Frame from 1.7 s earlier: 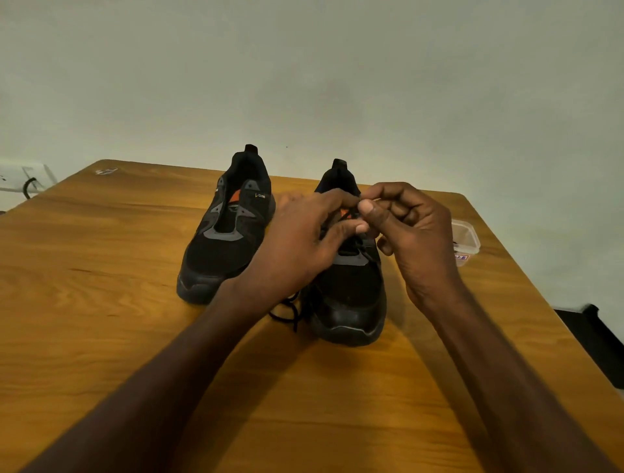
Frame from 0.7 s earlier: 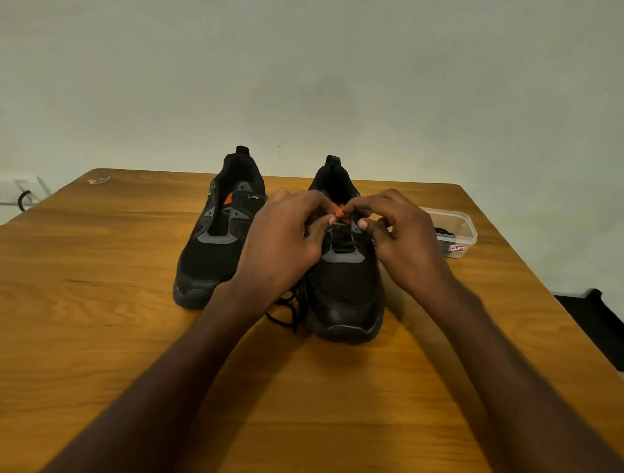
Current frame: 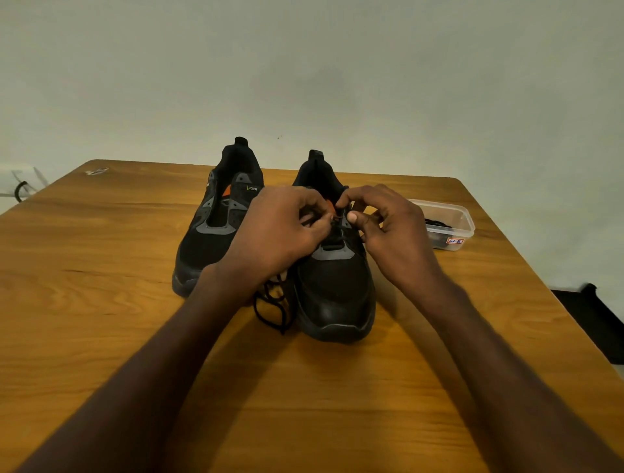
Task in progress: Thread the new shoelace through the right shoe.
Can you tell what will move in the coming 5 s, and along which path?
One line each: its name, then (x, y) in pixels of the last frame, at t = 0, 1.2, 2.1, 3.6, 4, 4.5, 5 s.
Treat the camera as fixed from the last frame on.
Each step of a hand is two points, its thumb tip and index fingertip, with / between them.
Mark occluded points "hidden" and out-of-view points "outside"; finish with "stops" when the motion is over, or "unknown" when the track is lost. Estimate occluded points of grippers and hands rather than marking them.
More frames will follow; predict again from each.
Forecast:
black sneaker with grey trim: (331, 265) (323, 269) (320, 258) (319, 257) (325, 255) stops
black shoelace: (333, 232) (330, 235) (371, 204) (327, 231) (333, 229) (362, 219) (353, 216)
left hand: (328, 213)/(332, 211) (332, 217)/(333, 213) (312, 195)/(321, 206) (310, 196)/(323, 199) (311, 187)/(318, 185) (320, 167)/(336, 171) (332, 185)/(329, 158)
right hand: (352, 215)/(340, 200) (347, 216)/(335, 196) (459, 167)/(455, 164) (353, 213)/(350, 215) (351, 209)/(346, 198) (367, 185)/(363, 167) (367, 190)/(366, 170)

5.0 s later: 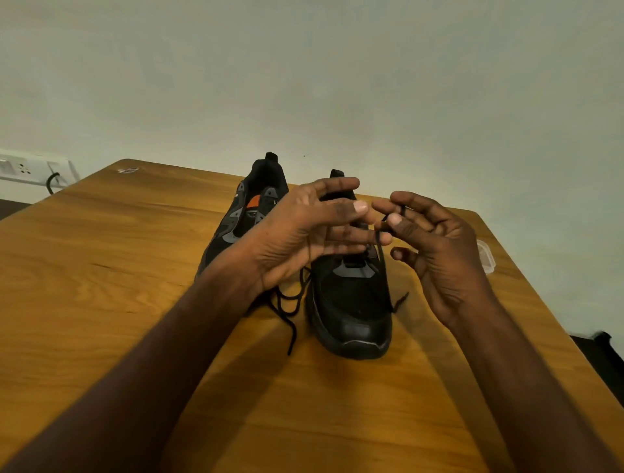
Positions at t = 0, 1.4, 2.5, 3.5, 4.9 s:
black sneaker with grey trim: (349, 280) (349, 280) (349, 280) (355, 294) (355, 301)
black shoelace: (379, 242) (355, 252) (365, 219) (361, 260) (299, 289)
left hand: (365, 211)/(361, 184) (350, 214)/(344, 191) (334, 206)/(334, 186) (333, 232)/(349, 220) (335, 245)/(346, 228)
right hand: (395, 218)/(395, 199) (362, 229)/(358, 210) (398, 219)/(393, 210) (374, 225)/(364, 207) (354, 249)/(351, 240)

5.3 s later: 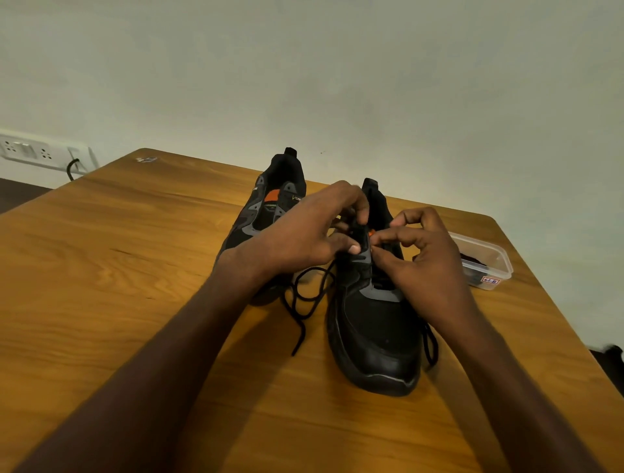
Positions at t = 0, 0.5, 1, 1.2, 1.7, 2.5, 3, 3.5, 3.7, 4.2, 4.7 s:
black shoelace: (317, 285) (381, 262) (381, 261) (381, 262) (379, 262) (316, 283) (385, 260) (402, 227) (408, 227) (378, 254) (380, 254)
left hand: (357, 245)/(364, 223) (341, 168)/(344, 168) (329, 150)/(332, 165) (365, 235)/(356, 225) (354, 199)/(353, 196) (330, 202)/(333, 199) (391, 205)/(397, 214) (385, 218)/(395, 193) (397, 237)/(386, 244) (387, 220)/(374, 216) (372, 224)/(360, 231)
right hand: (369, 247)/(367, 238) (410, 236)/(377, 222) (412, 231)/(384, 220) (410, 228)/(382, 219) (404, 229)/(385, 218) (358, 256)/(360, 236) (457, 209)/(442, 191) (430, 223)/(410, 217) (427, 221)/(413, 218) (425, 216)/(406, 212) (415, 218)/(406, 215)

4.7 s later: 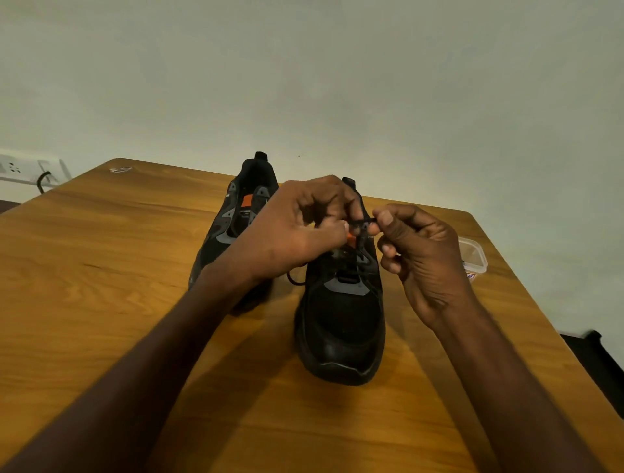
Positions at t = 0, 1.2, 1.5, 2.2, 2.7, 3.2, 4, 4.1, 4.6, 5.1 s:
black shoelace: (352, 256) (351, 264) (352, 268) (349, 270) (349, 271) (351, 268) (351, 263) stops
left hand: (342, 226)/(330, 233) (353, 233)/(364, 224) (353, 233)/(363, 229) (351, 240)/(355, 241) (351, 242)/(359, 247) (355, 243)/(361, 245) (359, 232)/(353, 234) (350, 216)/(349, 227) (333, 202)/(339, 216) (333, 202)/(340, 215)
right hand: (383, 218)/(376, 215) (377, 237)/(372, 214) (376, 241)/(374, 219) (371, 242)/(370, 218) (369, 241)/(367, 215) (371, 239)/(369, 214) (368, 244)/(366, 245) (387, 225)/(381, 229) (359, 239)/(362, 245) (357, 242)/(362, 249)

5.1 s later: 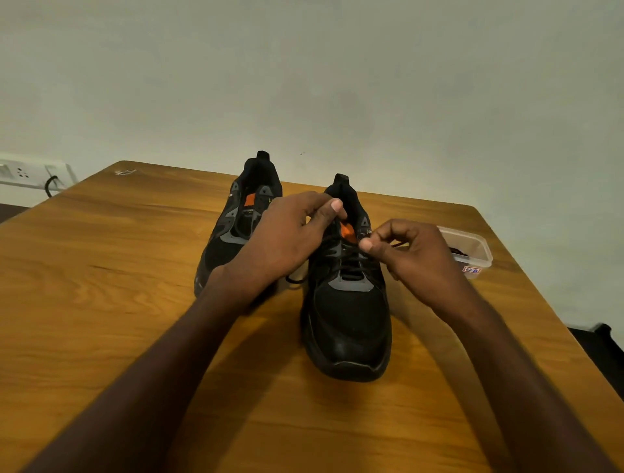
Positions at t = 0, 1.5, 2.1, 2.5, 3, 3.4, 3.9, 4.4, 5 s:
black shoelace: (352, 259) (357, 256) (360, 253) (363, 261) (349, 259) (375, 201) (357, 254) (355, 257) (355, 268)
left hand: (335, 199)/(343, 212) (337, 227)/(347, 216) (338, 204)/(343, 200) (342, 179)/(358, 189) (320, 179)/(323, 163) (338, 195)/(341, 181) (339, 206)/(344, 207) (324, 219)/(347, 205) (332, 231)/(345, 222)
right hand: (360, 238)/(365, 245) (392, 223)/(390, 227) (384, 244)/(370, 265) (385, 226)/(363, 205) (410, 226)/(419, 213) (421, 203)/(411, 205) (377, 215)/(371, 203) (372, 227)/(369, 205) (355, 236)/(351, 234)

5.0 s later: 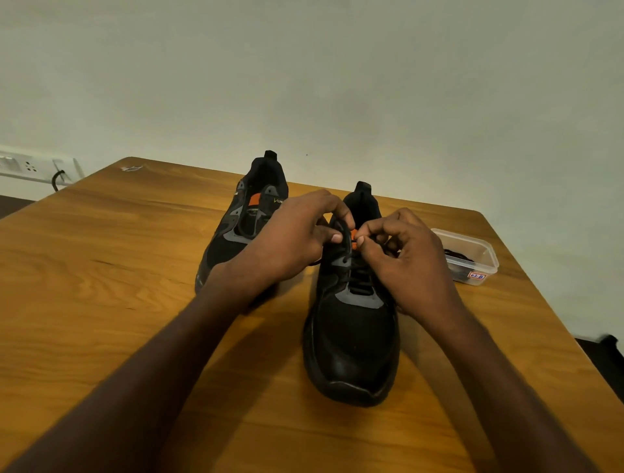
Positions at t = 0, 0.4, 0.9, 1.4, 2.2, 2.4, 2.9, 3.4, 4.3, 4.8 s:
black shoelace: (359, 271) (360, 272) (359, 273) (341, 262) (356, 273) (342, 252) (359, 265) (358, 266) (368, 229) (362, 254)
left hand: (336, 232)/(350, 224) (337, 231)/(349, 219) (341, 238)/(343, 233) (323, 170)/(321, 175) (335, 224)/(335, 227) (289, 146)/(297, 162) (310, 187)/(320, 199) (338, 241)/(338, 232) (312, 213)/(320, 206) (359, 194)/(365, 172)
right hand: (360, 238)/(355, 236) (357, 239)/(353, 235) (356, 238)/(348, 234) (352, 252)/(363, 217) (350, 255)/(358, 230) (351, 252)/(362, 230) (376, 231)/(372, 228) (381, 227)/(372, 224) (433, 183)/(430, 225) (397, 222)/(388, 211)

